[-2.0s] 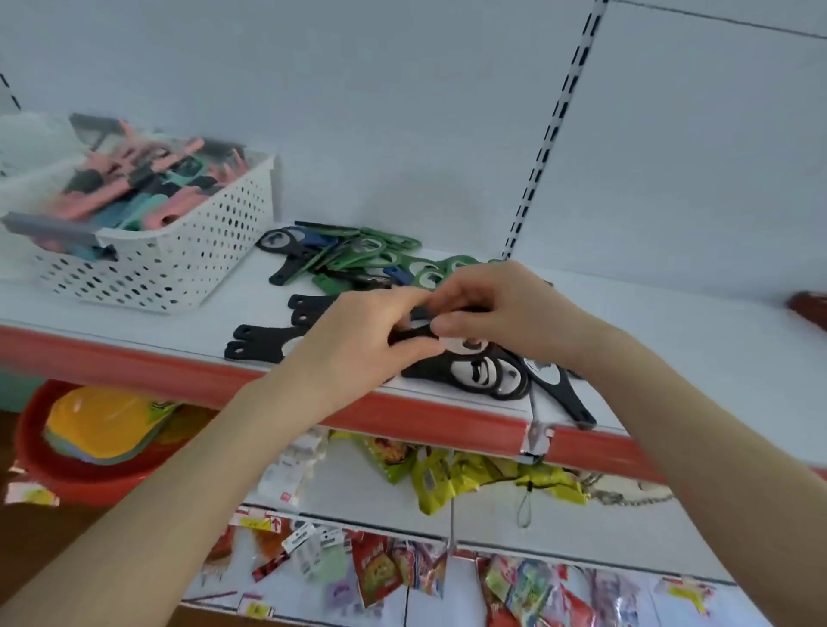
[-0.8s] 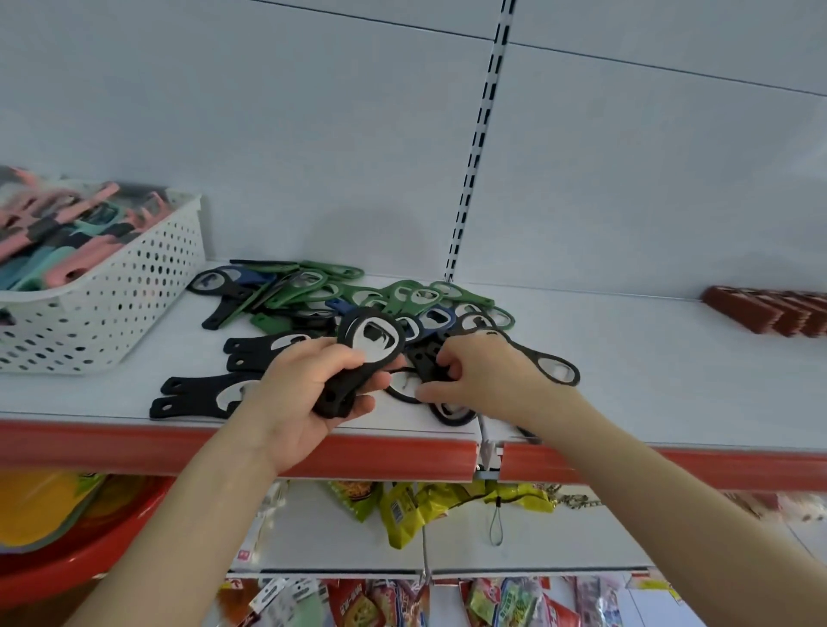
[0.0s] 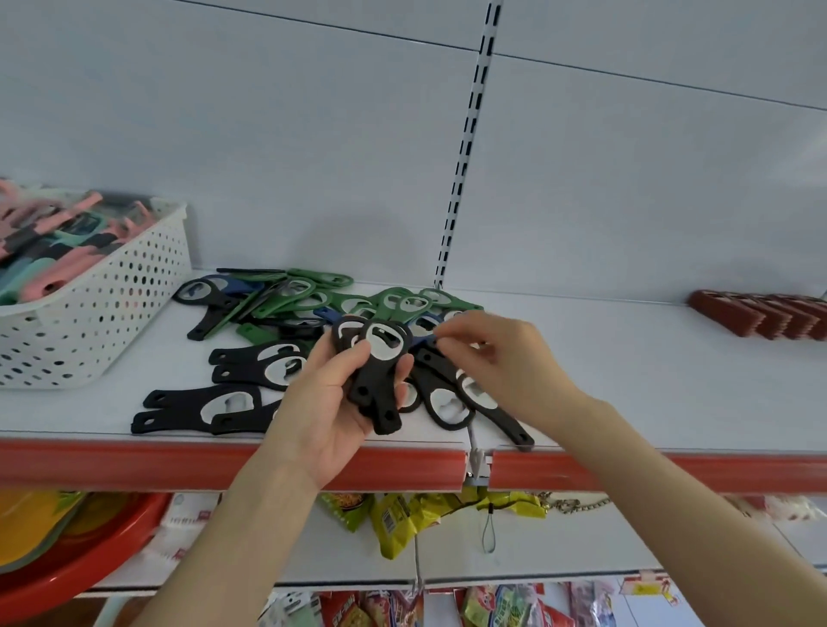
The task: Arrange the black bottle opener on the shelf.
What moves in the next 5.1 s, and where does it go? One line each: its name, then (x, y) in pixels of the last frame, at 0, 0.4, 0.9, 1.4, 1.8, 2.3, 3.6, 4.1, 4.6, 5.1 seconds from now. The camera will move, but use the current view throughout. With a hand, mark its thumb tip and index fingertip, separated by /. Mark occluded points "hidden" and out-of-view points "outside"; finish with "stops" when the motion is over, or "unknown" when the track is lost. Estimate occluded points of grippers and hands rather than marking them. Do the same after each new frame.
stack of black bottle openers: (372, 372) (392, 377) (409, 374) (428, 378) (436, 377) (424, 377) (493, 361) (608, 330) (621, 389) (617, 373)
left hand: (374, 340)/(385, 325) (410, 351)/(384, 294) (409, 325)/(403, 296) (424, 317)/(428, 312) (417, 315)/(462, 328) (428, 329)/(423, 310) (510, 325)/(488, 285) (648, 324)/(591, 285) (621, 389)/(625, 363) (610, 372)/(604, 338)
right hand: (436, 342)/(427, 342) (477, 382)/(492, 364) (490, 378)/(487, 367) (500, 328)/(485, 324) (469, 342)/(446, 336) (525, 379)/(525, 373) (506, 350)/(472, 375) (618, 362)/(600, 339) (637, 408)/(614, 353) (630, 389)/(611, 349)

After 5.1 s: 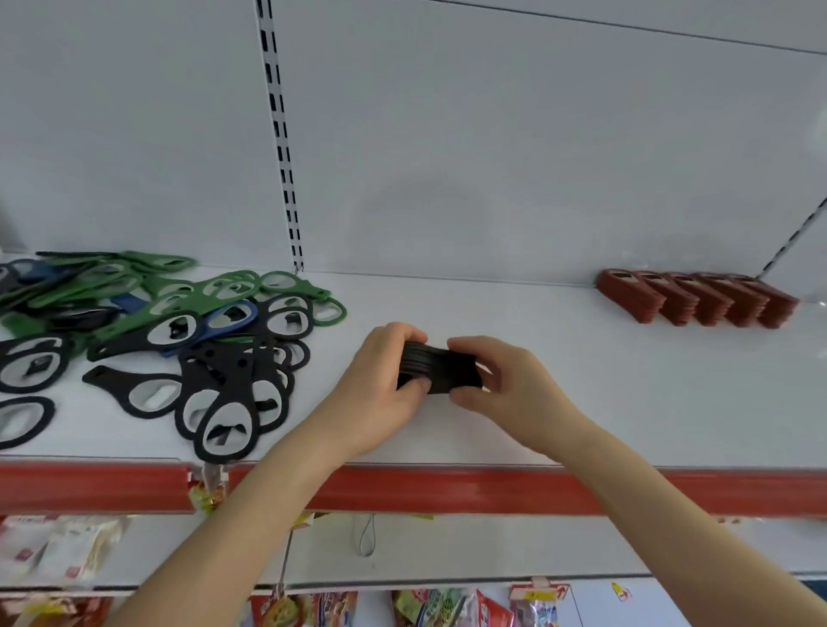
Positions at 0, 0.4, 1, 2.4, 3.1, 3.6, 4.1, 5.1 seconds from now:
stack of black bottle openers: (438, 368) (424, 378) (418, 333) (592, 324) (581, 299) (582, 290) stops
left hand: (422, 368)/(423, 328) (393, 384)/(408, 350) (392, 269)/(401, 277) (520, 351)/(495, 329) (521, 351)/(502, 325) (520, 349)/(502, 325) (520, 349)/(500, 326) (538, 351)/(502, 328)
right hand: (453, 388)/(443, 340) (448, 401)/(437, 357) (436, 357)/(419, 351) (611, 340)/(609, 316) (607, 315)/(600, 293) (591, 299)/(598, 283) (607, 293)/(600, 286) (609, 288)/(621, 301)

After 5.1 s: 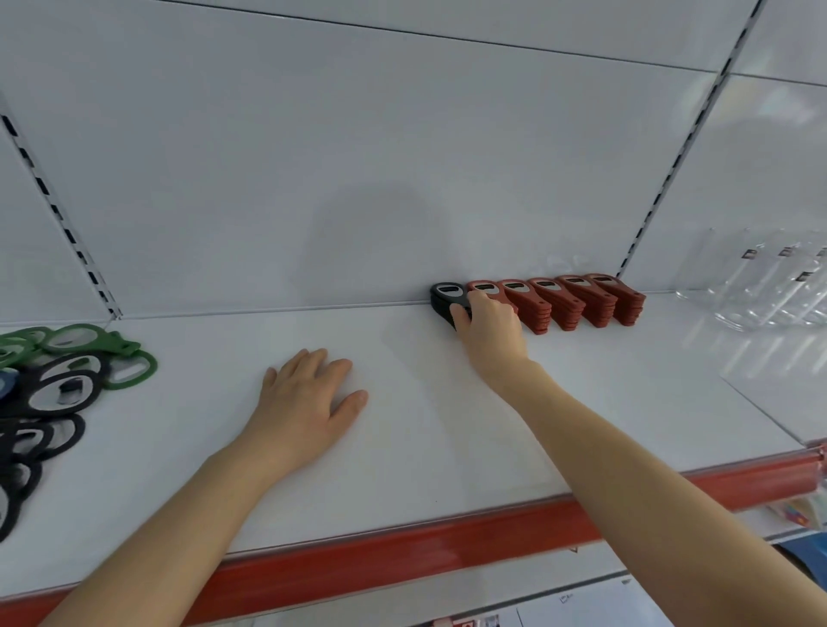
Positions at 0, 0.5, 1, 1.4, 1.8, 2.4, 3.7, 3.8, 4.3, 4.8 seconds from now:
left hand: (371, 386)/(351, 360) (354, 378)/(341, 351) outside outside outside outside outside outside outside outside
right hand: (459, 303)/(472, 316) (451, 304)/(462, 305) (136, 367)/(142, 336) outside outside outside outside outside outside/(2, 449) (32, 443)/(32, 435)

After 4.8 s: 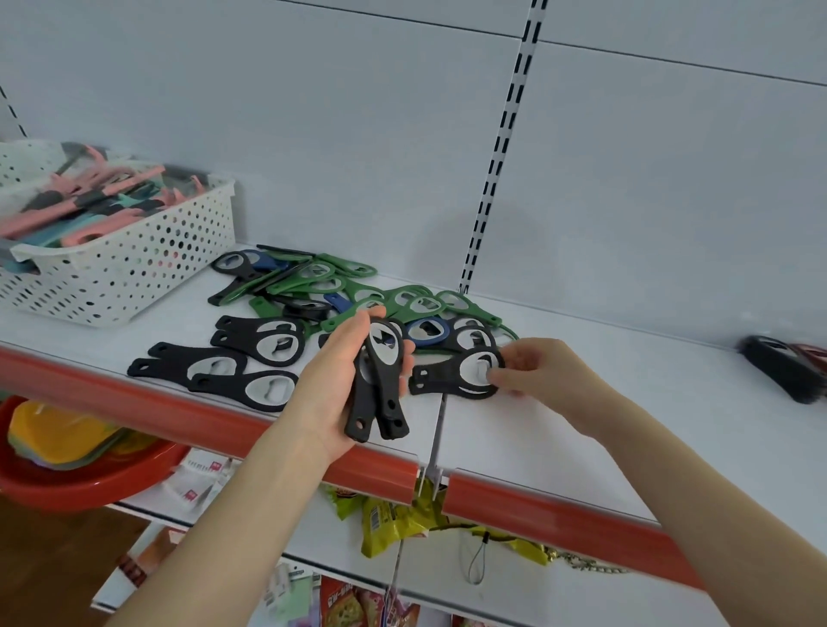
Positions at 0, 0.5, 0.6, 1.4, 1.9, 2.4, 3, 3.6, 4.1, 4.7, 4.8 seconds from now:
stack of black bottle openers: (377, 381) (396, 375) (380, 370) (293, 387) (362, 386) (360, 386) (340, 352) (479, 361) (554, 407) (564, 411) (563, 408)
left hand: (368, 309)/(393, 307) (398, 298)/(435, 325) (384, 294)/(423, 316) (302, 334)/(308, 322) (365, 327)/(386, 320) (357, 311)/(379, 315) (336, 310)/(313, 291) (479, 369)/(460, 308) (551, 401)/(532, 337) (560, 405)/(550, 379) (558, 400)/(549, 359)
right hand: (482, 377)/(484, 372) (419, 326)/(420, 310) (391, 317)/(388, 305) (392, 350)/(396, 344) (397, 335)/(364, 329) (364, 370)/(365, 288) (353, 392)/(336, 354) (488, 392)/(478, 361) (557, 436)/(565, 370) (579, 435)/(572, 389) (577, 435)/(571, 386)

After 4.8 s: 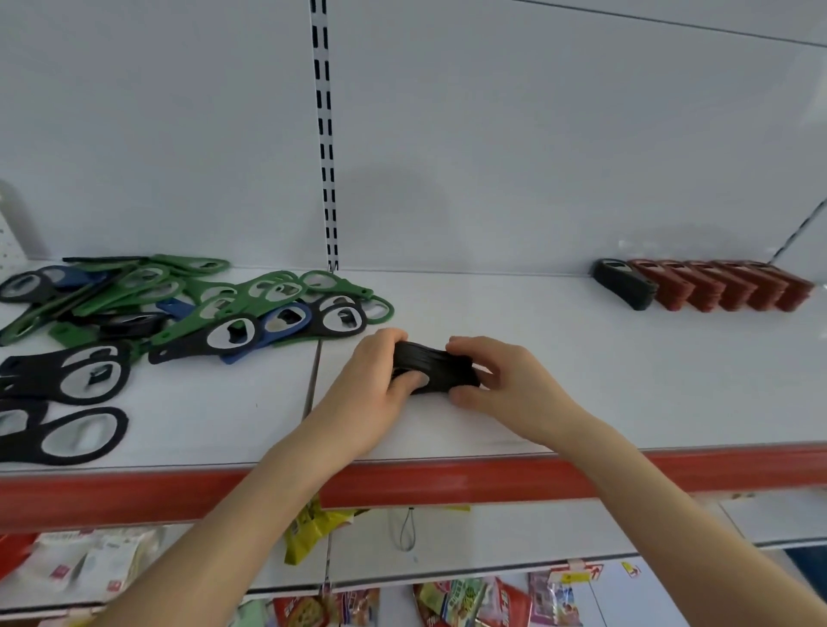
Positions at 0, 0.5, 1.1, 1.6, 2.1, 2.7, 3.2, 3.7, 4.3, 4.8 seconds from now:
stack of black bottle openers: (434, 367) (431, 369) (325, 336) (196, 342) (201, 374) (475, 321) (614, 291) (594, 275) stops
left hand: (424, 361)/(413, 322) (406, 360)/(395, 302) (325, 277)/(348, 291) (204, 261)/(243, 258) (215, 273)/(248, 284) (442, 257)/(465, 263) (511, 324)/(489, 309) (523, 326)/(483, 312) stops
right hand: (452, 389)/(440, 343) (447, 389)/(438, 352) (371, 364)/(361, 342) (276, 342)/(275, 342) (249, 379)/(256, 349) (460, 344)/(476, 307) (610, 311)/(614, 291) (597, 295)/(597, 283) (606, 297)/(605, 289) (609, 298)/(609, 289)

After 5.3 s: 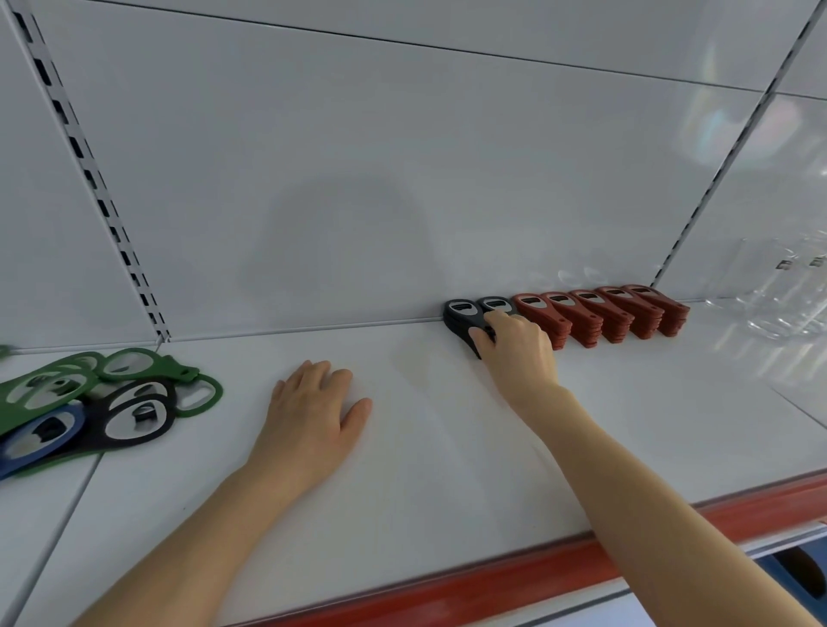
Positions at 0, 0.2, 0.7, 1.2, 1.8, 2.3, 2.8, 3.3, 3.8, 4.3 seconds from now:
left hand: (365, 404)/(345, 378) (364, 403)/(344, 376) (365, 402)/(348, 376) (281, 422)/(261, 397) outside outside outside outside outside outside
right hand: (477, 322)/(490, 334) (482, 321)/(492, 340) (482, 319)/(489, 332) (319, 357)/(317, 325) outside outside outside outside outside outside

